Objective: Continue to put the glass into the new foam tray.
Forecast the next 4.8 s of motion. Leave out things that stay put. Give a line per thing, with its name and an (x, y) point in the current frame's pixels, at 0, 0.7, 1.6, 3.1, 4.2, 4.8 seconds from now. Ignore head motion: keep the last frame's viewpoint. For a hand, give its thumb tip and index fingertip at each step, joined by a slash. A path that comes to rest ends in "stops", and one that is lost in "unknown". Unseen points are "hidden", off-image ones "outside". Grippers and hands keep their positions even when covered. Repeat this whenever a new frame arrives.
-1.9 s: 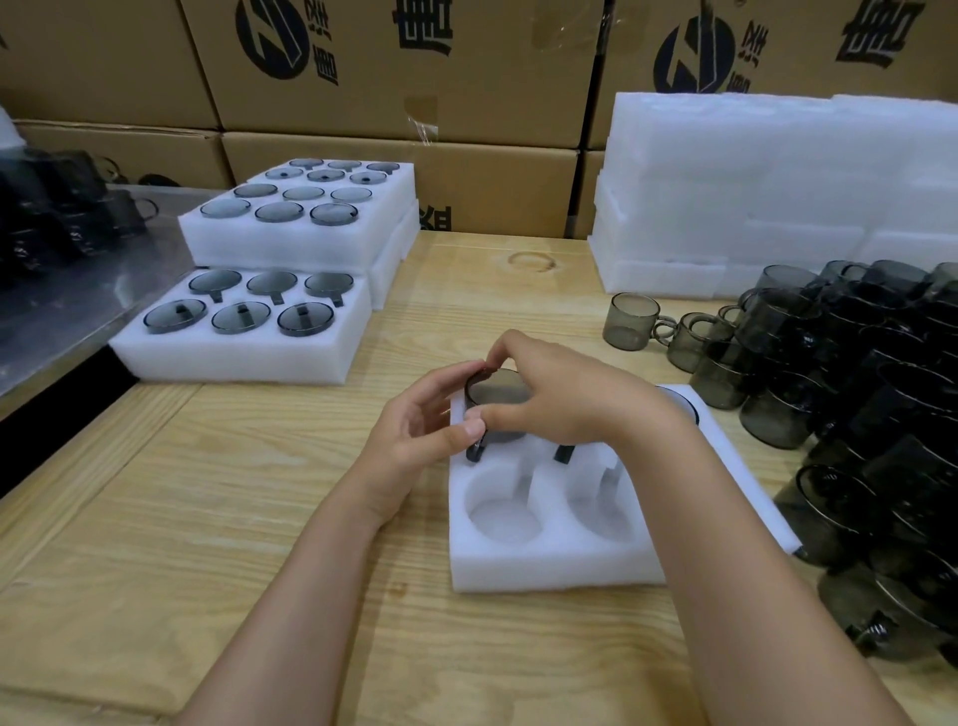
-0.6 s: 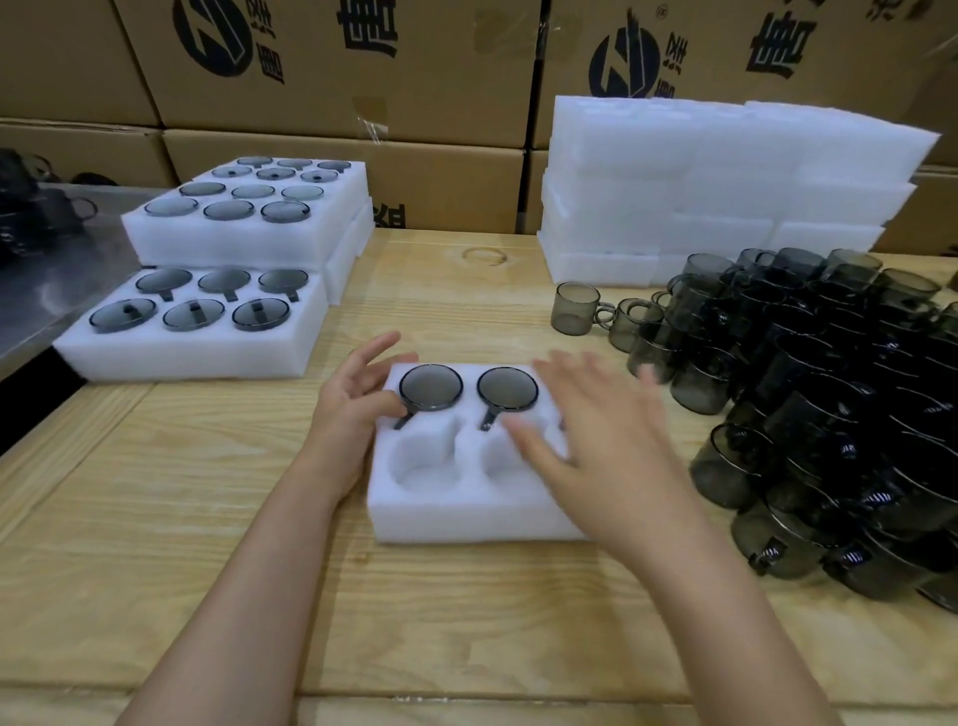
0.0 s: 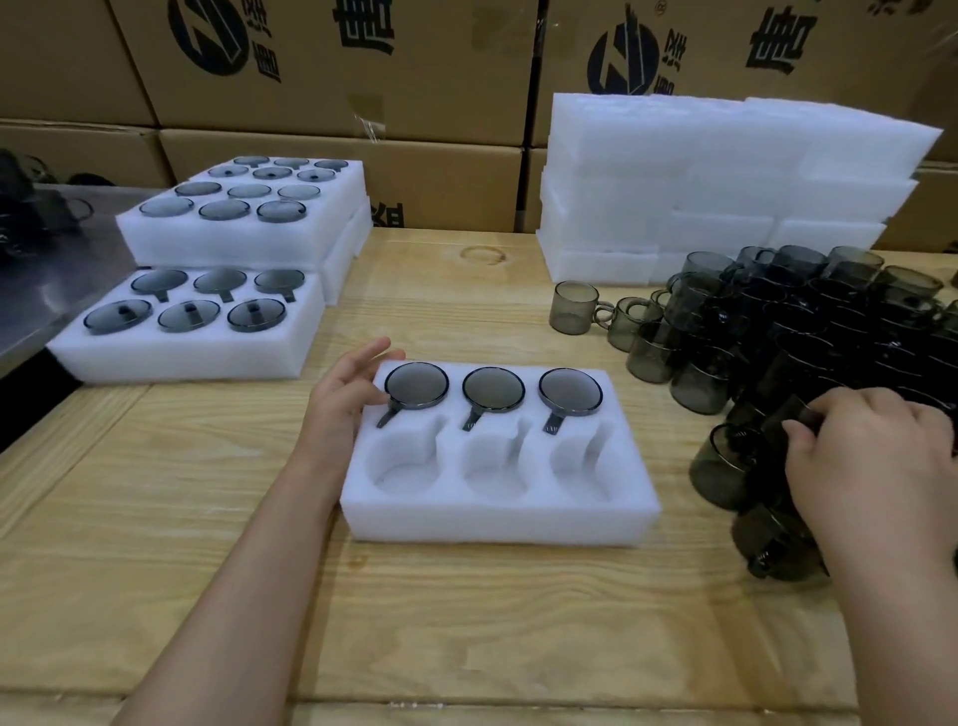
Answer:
smoky glass cup: (808, 427) (609, 381) (597, 400) (602, 463) (604, 445) (604, 445)
smoky glass cup: (775, 539) (775, 539) (775, 539) (775, 539) hidden (740, 538)
left hand: (384, 403)/(395, 345) (373, 373)/(380, 325) (599, 433)/(599, 395) (600, 465)/(597, 464) (580, 478)/(554, 422) (593, 483)/(596, 418)
right hand: (805, 439)/(833, 431) (619, 401)/(615, 397) (622, 395)/(622, 359) (592, 422)/(560, 412) (701, 423)/(702, 402) (734, 550)/(751, 530)

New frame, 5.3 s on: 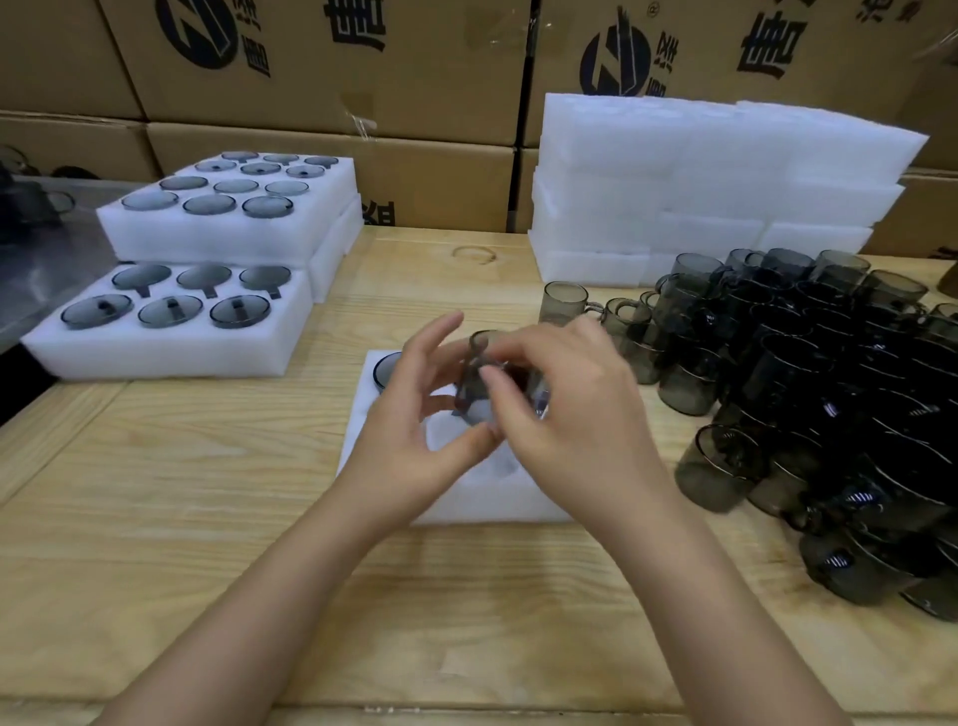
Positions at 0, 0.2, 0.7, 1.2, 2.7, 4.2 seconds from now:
smoky glass cup: (494, 379) (484, 401) (492, 391) (492, 398) (497, 425) hidden
left hand: (507, 420)/(469, 314) (512, 430)/(475, 320) (480, 432)/(462, 350) (469, 423)/(488, 358) (482, 385)/(499, 387) (544, 465)/(549, 421)
right hand: (494, 369)/(486, 363) (491, 388)/(477, 385) (511, 416)/(512, 339) (493, 434)/(507, 348) (471, 464)/(488, 388) (651, 386)/(662, 377)

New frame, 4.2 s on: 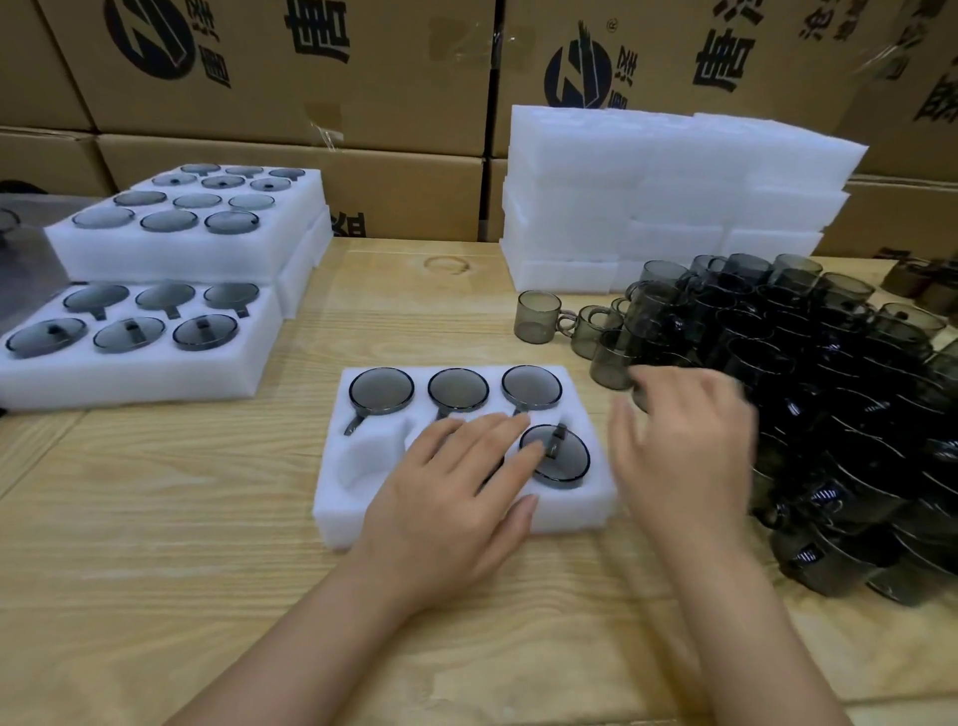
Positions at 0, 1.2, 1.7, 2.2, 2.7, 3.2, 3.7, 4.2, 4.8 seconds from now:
smoky glass cup: hidden (443, 462) (443, 462) (443, 462) (443, 462) (443, 462) (443, 462) (443, 462) (463, 457)
smoky glass cup: hidden (462, 398) (468, 391) (371, 428) (369, 452) (364, 466) (369, 466) (374, 465) (378, 457)
left hand: (525, 479)/(529, 434) (506, 445)/(467, 359) (511, 455)/(471, 359) (404, 465)/(392, 386) (396, 486)/(393, 393) (378, 467)/(371, 381) (309, 397)/(287, 364) (348, 416)/(376, 382) (362, 423)/(387, 397)
right hand: (626, 395)/(636, 385) (474, 422)/(464, 357) (460, 429)/(483, 367) (417, 462)/(410, 386) (392, 461)/(379, 399) (296, 370)/(320, 337) (302, 409)/(317, 368) (389, 351)/(397, 324) (570, 403)/(556, 384)

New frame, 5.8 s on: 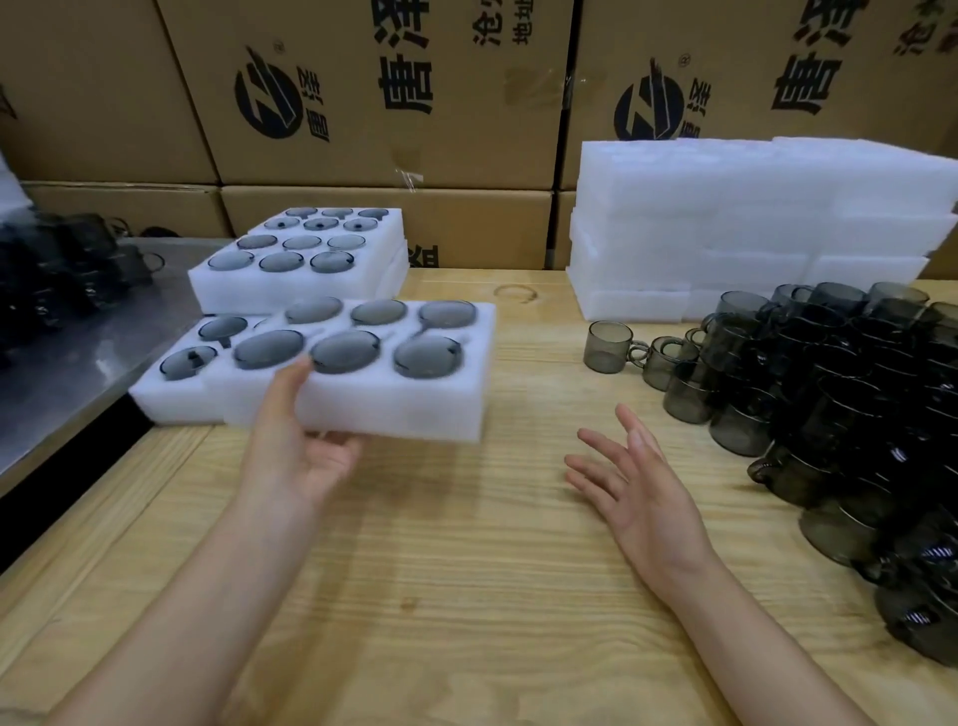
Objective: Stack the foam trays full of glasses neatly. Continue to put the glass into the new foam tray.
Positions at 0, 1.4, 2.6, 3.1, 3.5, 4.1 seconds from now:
white foam tray: (356, 370) (231, 327) stops
white foam tray: (644, 177) (644, 177) (655, 151) (547, 247) (550, 474) (554, 471)
smoky glass cup: (313, 311) (195, 287) stops
smoky glass cup: (428, 356) (288, 323) stops
smoky glass cup: (344, 352) (222, 316) stops
smoky glass cup: (269, 349) (153, 320) (165, 317) stops
left hand: (320, 355)/(328, 358) (185, 327)/(219, 373) (475, 449)/(473, 450) (460, 424)/(460, 415) (417, 403)/(424, 389) (457, 472)/(458, 383)
right hand: (625, 437)/(611, 405) (600, 458)/(567, 441) (616, 199)/(635, 179) (641, 327)/(642, 304) (676, 486)/(665, 518) (784, 409)/(806, 377)

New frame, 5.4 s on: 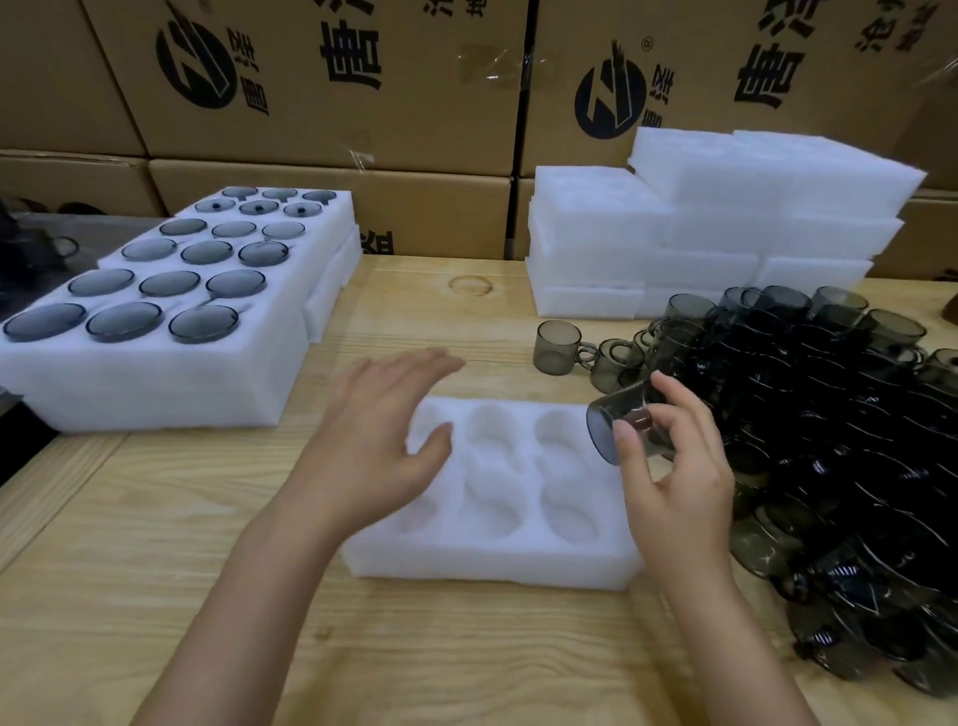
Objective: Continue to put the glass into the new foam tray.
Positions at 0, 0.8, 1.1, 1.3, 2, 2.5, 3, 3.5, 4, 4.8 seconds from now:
white foam tray: (491, 491) (491, 491) (491, 491) (491, 491) (491, 491) (491, 491) (491, 491) (491, 491) (486, 499) (496, 511)
smoky glass cup: (626, 424) (567, 398) (562, 417) (560, 424) (560, 422) (562, 434) (562, 442) stops
smoky glass cup: hidden (733, 479) (733, 479) (733, 479) (733, 479) (733, 479) (733, 479) (703, 463) (675, 448) (404, 413)
left hand: (453, 423)/(460, 355) (573, 427)/(557, 371) (547, 411)/(551, 358) (546, 423)/(570, 397) (570, 432)/(563, 408) (564, 438)/(564, 434) (567, 451)/(553, 398) (365, 387)/(368, 364) (393, 454)/(388, 394) (417, 456)/(427, 416)
right hand: (622, 426)/(626, 421) (632, 413)/(612, 385) (602, 432)/(594, 412) (585, 438)/(574, 422) (572, 444)/(584, 393) (586, 443)/(573, 424) (573, 461)/(570, 421) (670, 477)/(717, 438) (653, 461)/(670, 429) (390, 451)/(371, 381)

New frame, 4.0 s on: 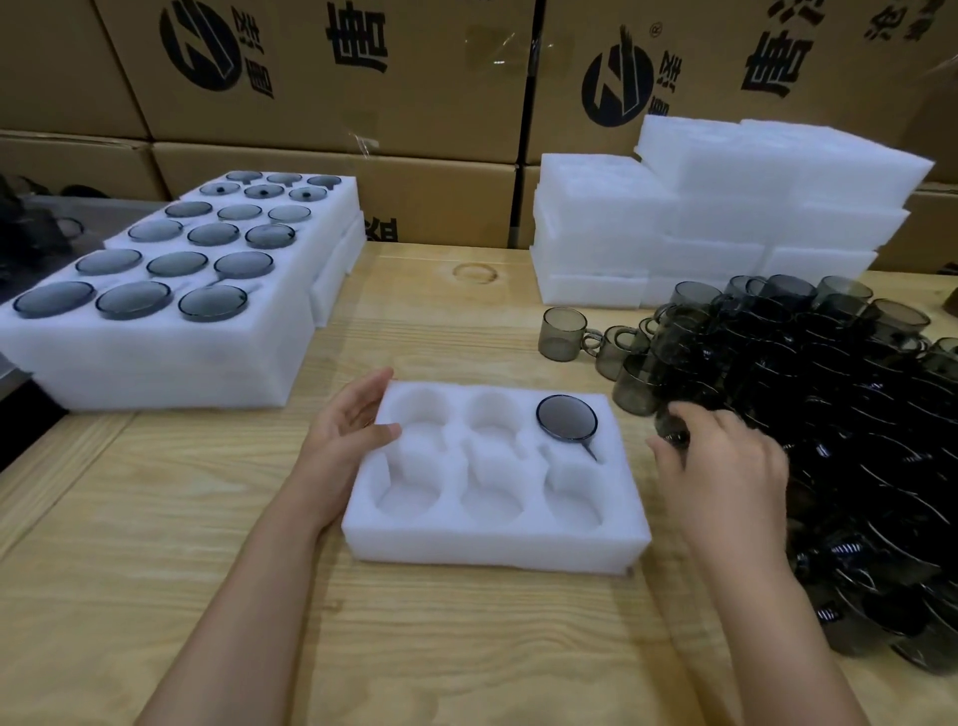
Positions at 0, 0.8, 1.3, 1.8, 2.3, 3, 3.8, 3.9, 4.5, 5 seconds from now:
smoky glass cup: (681, 430) (416, 389) (481, 386) (512, 406) (515, 417) (512, 426) (512, 426) (512, 426) hidden hidden
smoky glass cup: (695, 305) (695, 305) (695, 305) (695, 305) (695, 305) (695, 305) (637, 319) (585, 320) (422, 389) (450, 397)
left hand: (400, 435)/(395, 376) (427, 433)/(435, 396) (440, 455)/(443, 386) (439, 452)/(444, 386) (439, 451)/(448, 388) (436, 448)/(445, 388) (420, 431)/(438, 390) (417, 427)/(437, 387) (430, 425)/(439, 377) (427, 426)/(435, 379)
right hand: (658, 443)/(675, 412) (400, 428)/(382, 359) (461, 391)/(470, 330) (494, 414)/(488, 352) (486, 428)/(493, 368) (500, 370)/(515, 341) (641, 327)/(649, 317) (593, 326)/(595, 318) (419, 368)/(424, 365) (418, 390)/(436, 340)

